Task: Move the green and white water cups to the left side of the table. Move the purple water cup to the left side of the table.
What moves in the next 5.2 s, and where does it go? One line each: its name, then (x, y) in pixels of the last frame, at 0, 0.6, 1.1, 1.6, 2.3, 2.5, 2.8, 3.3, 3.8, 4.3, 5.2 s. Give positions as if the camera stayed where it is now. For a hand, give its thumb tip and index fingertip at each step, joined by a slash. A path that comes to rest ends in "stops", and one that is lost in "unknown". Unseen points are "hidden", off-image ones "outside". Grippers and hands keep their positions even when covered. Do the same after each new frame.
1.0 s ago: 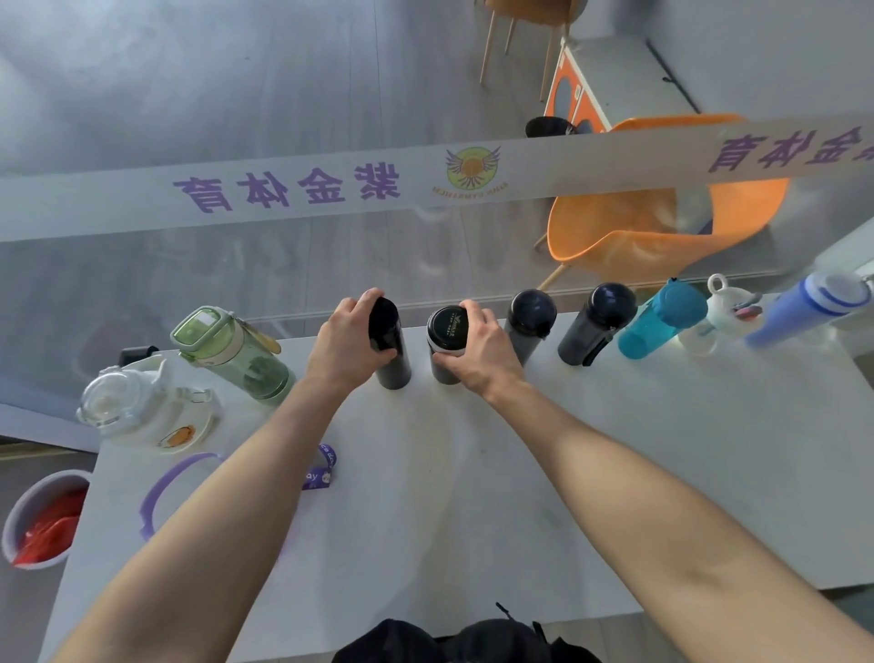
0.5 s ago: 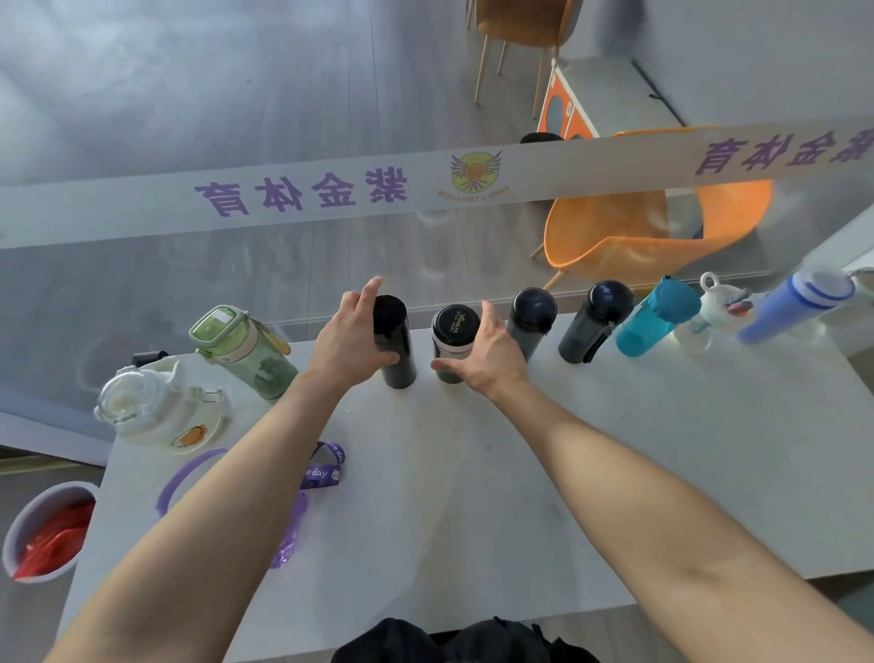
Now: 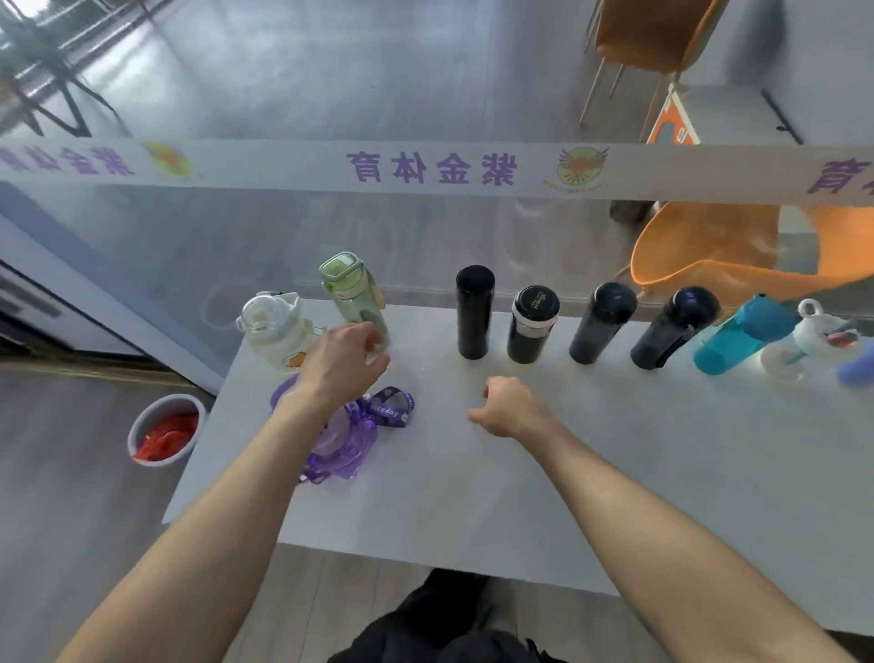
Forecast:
green water bottle: (356, 297) (356, 297) (358, 298) (401, 299) stops
white water bottle with orange sticker: (280, 329) (280, 329) (281, 330) (316, 322) (319, 325) (320, 325) (315, 324) (282, 327) (269, 323) stops
purple water bottle with strap: (335, 435) (335, 435) (335, 435) (335, 435) (335, 435) (335, 435) (335, 435) (333, 429) (353, 344) (357, 329) (360, 329)
left hand: (387, 356)/(381, 345) (290, 337)/(288, 325) (282, 347)/(288, 301) (316, 336)/(322, 289) (316, 337)/(323, 292) (322, 342)/(323, 291) (310, 339)/(319, 292) (274, 344)/(287, 297) (260, 339)/(270, 292) (259, 338)/(270, 292) (262, 336)/(264, 278)
right hand: (473, 413)/(489, 398) (332, 327)/(372, 277) (341, 294)/(366, 254) (390, 297)/(413, 255) (395, 311)/(422, 266) (376, 290)/(400, 250) (292, 400)/(305, 357) (307, 446)/(310, 380) (313, 348)/(345, 304) (312, 330)/(349, 293) (309, 333)/(363, 280)

